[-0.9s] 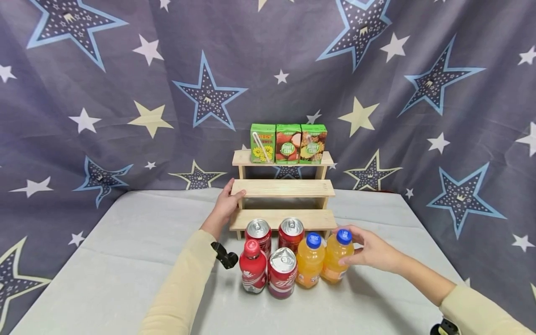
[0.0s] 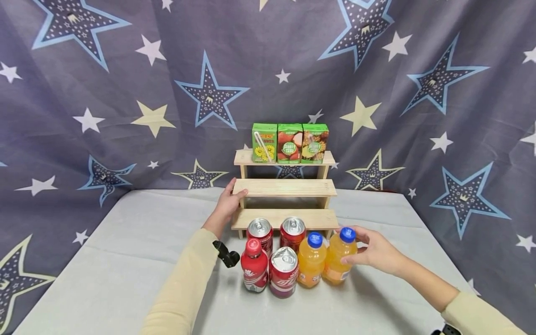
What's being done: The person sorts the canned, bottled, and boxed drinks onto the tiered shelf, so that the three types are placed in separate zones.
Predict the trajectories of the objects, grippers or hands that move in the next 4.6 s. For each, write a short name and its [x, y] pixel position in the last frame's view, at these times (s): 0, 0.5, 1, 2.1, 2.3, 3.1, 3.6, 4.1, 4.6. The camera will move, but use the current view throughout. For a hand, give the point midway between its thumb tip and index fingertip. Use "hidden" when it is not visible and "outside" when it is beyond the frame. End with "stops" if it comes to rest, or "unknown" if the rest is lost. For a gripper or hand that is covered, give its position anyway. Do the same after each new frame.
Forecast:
orange soda bottle with blue cap: [340, 256] [348, 247] [352, 227] [324, 191] [316, 186] [291, 175] [284, 168] [276, 167] [280, 165]
right hand: [332, 244] [341, 233] [345, 213] [320, 178] [312, 173] [285, 162] [277, 155] [270, 152] [273, 151]

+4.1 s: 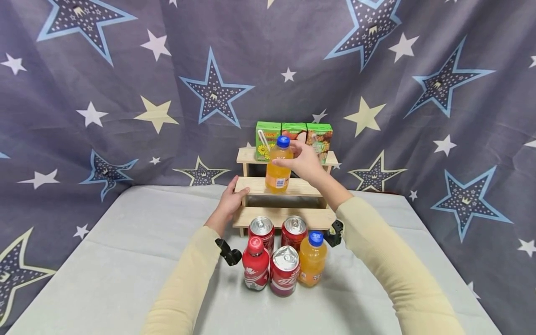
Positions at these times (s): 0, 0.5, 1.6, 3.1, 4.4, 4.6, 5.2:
right hand: [274, 151] [277, 150] [267, 146] [269, 146] [294, 184] [297, 192] [305, 211]

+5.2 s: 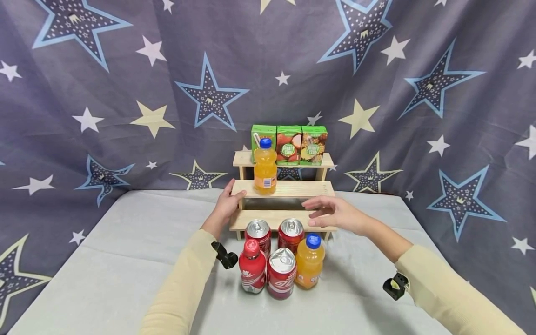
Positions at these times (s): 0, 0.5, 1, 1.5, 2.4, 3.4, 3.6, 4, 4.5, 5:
orange soda bottle with blue cap: [310, 262] [310, 262] [310, 262] [309, 262] [311, 262] [333, 231] [333, 227] [331, 216] [327, 203] [321, 197]
right hand: [301, 213] [308, 232] [310, 248] [305, 257] [304, 256] [328, 225] [328, 221] [325, 210] [321, 198] [316, 191]

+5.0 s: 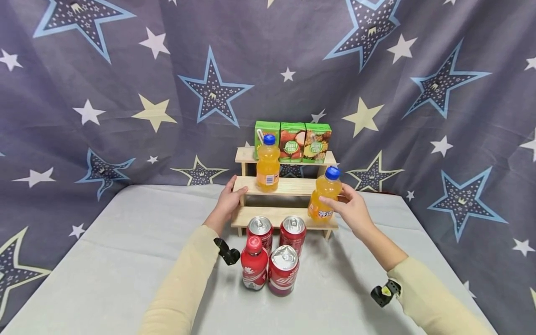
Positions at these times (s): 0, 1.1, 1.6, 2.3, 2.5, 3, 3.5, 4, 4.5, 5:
orange soda bottle with blue cap: [325, 195] [310, 175] [308, 171] [299, 166] [298, 165] stops
right hand: [319, 190] [303, 169] [300, 163] [292, 160] [291, 158] [289, 157] [291, 156] [296, 158] [300, 172] [296, 190]

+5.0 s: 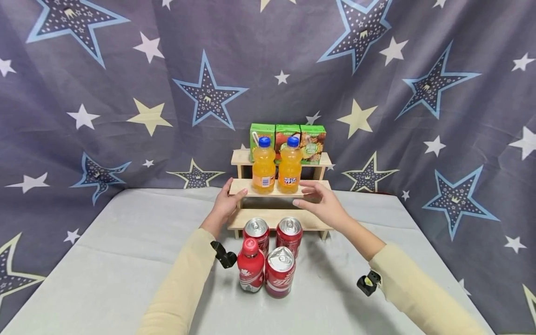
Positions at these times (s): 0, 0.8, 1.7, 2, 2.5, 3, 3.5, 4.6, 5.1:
right hand: [292, 191] [269, 229] [246, 250] [243, 253] [241, 259] [244, 261] [244, 257] [245, 241] [253, 243]

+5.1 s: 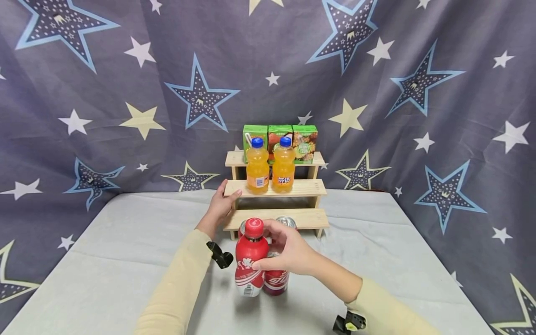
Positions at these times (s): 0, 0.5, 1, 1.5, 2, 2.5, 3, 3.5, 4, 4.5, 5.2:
red bottle with red cap: [251, 258] [269, 258] [288, 252] [313, 234] [326, 216] [329, 202] [323, 188] [317, 178] [314, 172] [312, 169] [307, 166]
right hand: [247, 242] [263, 240] [285, 235] [311, 221] [324, 204] [326, 189] [320, 176] [312, 165] [310, 159] [306, 156] [302, 154]

